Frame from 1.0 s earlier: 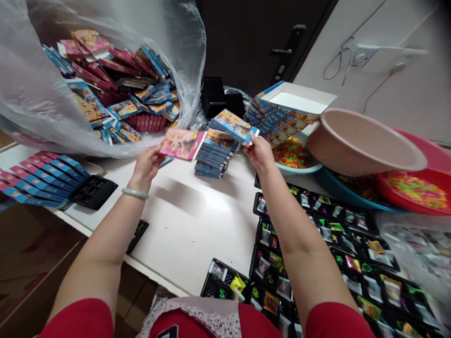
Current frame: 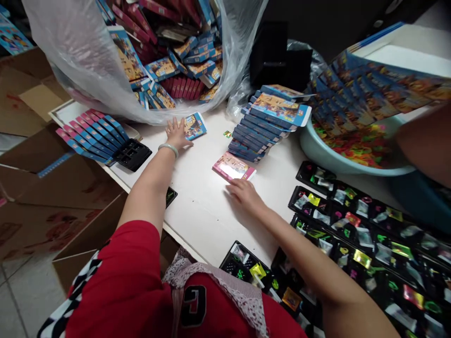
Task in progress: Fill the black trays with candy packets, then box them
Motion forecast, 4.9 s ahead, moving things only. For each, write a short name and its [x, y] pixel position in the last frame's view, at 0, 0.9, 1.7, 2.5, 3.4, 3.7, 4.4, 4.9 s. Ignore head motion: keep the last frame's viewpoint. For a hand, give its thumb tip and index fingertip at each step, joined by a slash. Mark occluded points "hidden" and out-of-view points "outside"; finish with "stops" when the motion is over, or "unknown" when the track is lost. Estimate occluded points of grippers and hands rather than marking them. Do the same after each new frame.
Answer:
blue printed box: [190, 127] [165, 148] [180, 168] [201, 185] [206, 187] [206, 192] [211, 195] [233, 158]
black tray of candy: [171, 196] [157, 199] [215, 208] [221, 205] [233, 209] [236, 208] [233, 203] hidden
left hand: [201, 140]/[185, 121] [191, 167]/[189, 156] [191, 181]/[190, 183] [204, 197]/[196, 197] [220, 200]/[216, 200] [222, 202]/[216, 204] [229, 202]/[225, 204] [249, 178]/[248, 183]
right hand: [231, 192]/[225, 189] [171, 189]/[171, 186] [223, 208]/[217, 198] [214, 216]/[207, 202] [219, 209]/[217, 198] [232, 211]/[228, 210] [228, 209]/[221, 198] [243, 188]/[238, 173]

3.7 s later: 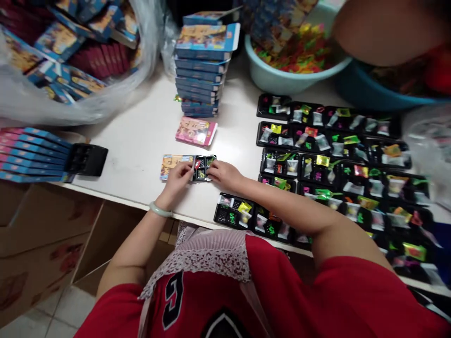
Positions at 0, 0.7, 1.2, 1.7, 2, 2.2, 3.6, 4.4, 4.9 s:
blue printed box: [176, 167] [183, 168] [182, 122] [200, 29] [208, 32] stops
bunch of pink boxes: [102, 60] [102, 60] [102, 60] [102, 60] [102, 60] [102, 60] [102, 60] [107, 73] [109, 72]
left hand: [194, 169]/[190, 174] [200, 167]/[198, 170] [198, 133]/[200, 138] [235, 25]/[235, 35] [173, 68]/[173, 62] [124, 105]/[121, 98] unknown
right hand: [208, 174]/[206, 174] [204, 173]/[195, 168] [202, 146]/[192, 134] [230, 40]/[228, 38] [242, 62]/[242, 52] [196, 135]/[192, 136] [163, 174]/[157, 175] [131, 83]/[133, 88] unknown

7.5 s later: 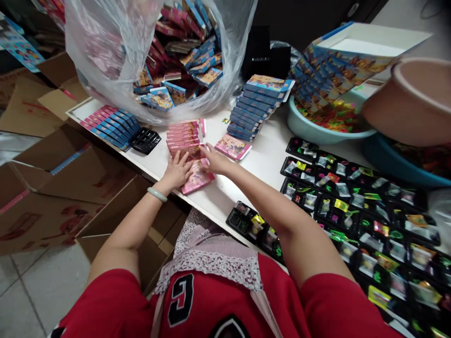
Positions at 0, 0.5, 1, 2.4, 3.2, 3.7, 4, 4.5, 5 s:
pink printed box: [197, 176] [192, 179] [196, 179] [227, 175] [231, 178] [236, 183] [232, 181] [233, 183] [235, 186]
black tray of candy: [245, 221] [245, 221] [241, 219] [242, 219] [239, 205] [244, 196] [240, 196] [243, 198] [246, 202]
left hand: [192, 173]/[195, 164] [200, 151]/[200, 140] [205, 202]/[207, 176] [233, 197]/[235, 187] [242, 190]/[240, 191] [242, 191]/[233, 189] [243, 192]/[235, 191] [246, 195]/[237, 194] [247, 199]/[241, 200]
right hand: [203, 169]/[199, 149] [244, 198]/[237, 193] [245, 232]/[235, 216] [245, 221]/[236, 212] [240, 221]/[236, 204] [246, 212]/[239, 198] [239, 209]/[235, 195] [249, 208]/[246, 202] [251, 207]/[248, 207]

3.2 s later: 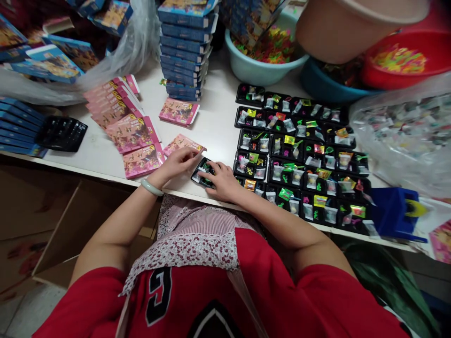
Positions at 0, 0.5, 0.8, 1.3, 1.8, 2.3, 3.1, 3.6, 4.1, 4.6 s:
pink printed box: [183, 148] [189, 152] [185, 151] [185, 152] [188, 155] [193, 156] [179, 104] [184, 105] stops
pink printed box: [143, 161] [143, 161] [143, 161] [143, 161] [143, 161] [143, 161] [143, 161] [149, 162] [179, 168] [179, 168]
black tray of candy: [206, 174] [208, 164] [205, 165] [208, 166] [212, 168] [212, 161] hidden hidden hidden hidden
black tray of candy: [251, 188] [251, 188] [251, 188] [251, 188] [251, 188] [251, 188] [251, 188] [247, 191] [226, 183] [221, 182]
left hand: [197, 158]/[197, 159] [196, 157]/[188, 159] [199, 159]/[191, 161] [202, 161]/[194, 163] [206, 164]/[201, 167] [210, 160]/[205, 165] [182, 126]/[181, 122] [172, 173]/[164, 158] [192, 185]/[189, 172] [191, 178]/[190, 181]
right hand: [206, 188]/[198, 174] [208, 178]/[198, 166] [203, 177]/[195, 164] [210, 173]/[207, 168] [212, 172]/[211, 172] [210, 169]/[203, 165] [203, 134]/[200, 128] [255, 203]/[250, 205] [223, 196]/[216, 193] [218, 195]/[209, 182]

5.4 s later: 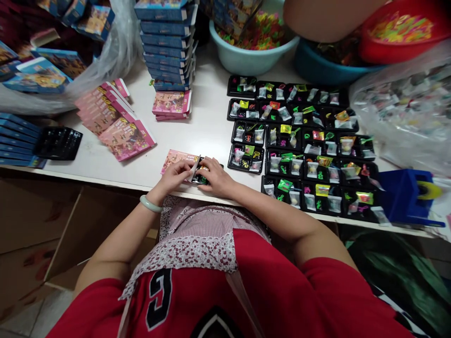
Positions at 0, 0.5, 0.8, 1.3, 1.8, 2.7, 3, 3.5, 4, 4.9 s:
pink printed box: [179, 163] [179, 163] [188, 164] [171, 114] [166, 98] stops
pink printed box: hidden hidden hidden hidden [122, 136] [180, 161] [181, 162] [186, 159] [187, 159] [163, 94]
black tray of candy: [246, 158] [246, 158] [246, 158] [246, 158] [246, 158] [231, 165] [225, 164] [210, 164] [215, 167] hidden
left hand: [192, 172]/[188, 175] [199, 176]/[196, 179] [206, 172]/[204, 176] [188, 126]/[191, 128] [160, 143]/[146, 120] [198, 178]/[194, 172] [193, 165]/[189, 171] [200, 163]/[195, 168] [207, 164]/[202, 169] [185, 104]/[186, 106]
right hand: [197, 186]/[192, 174] [213, 184]/[211, 184] [210, 177]/[206, 173] [190, 134]/[185, 127] [207, 146]/[201, 142] [227, 182]/[221, 166] [223, 178]/[214, 167] [206, 180]/[199, 169] [218, 175]/[216, 176] [184, 120]/[176, 113]

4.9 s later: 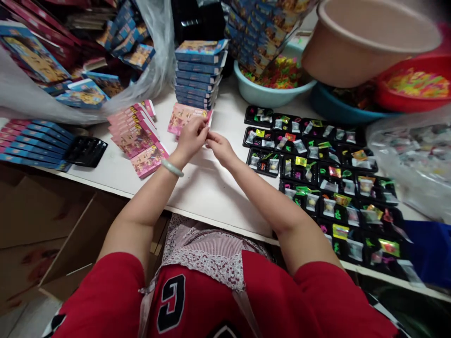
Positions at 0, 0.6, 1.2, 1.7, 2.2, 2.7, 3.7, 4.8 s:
pink printed box: [149, 160] [156, 161] [186, 175] [185, 176] [194, 178] [199, 178] [187, 108] [196, 113]
black tray of candy: [264, 161] [262, 159] [245, 170] [238, 175] [216, 184] [222, 185] hidden hidden
left hand: [207, 130]/[208, 131] [171, 171]/[166, 159] [201, 189]/[199, 183] [195, 192]/[197, 188] [198, 187]/[195, 190] [212, 188]/[208, 191] [205, 127]/[209, 125] unknown
right hand: [204, 143]/[197, 136] [257, 169]/[250, 168] [239, 183]/[233, 171] [237, 188]/[228, 176] [215, 197]/[206, 186] [218, 196]/[216, 186] [204, 130]/[197, 123] [255, 151]/[253, 147]

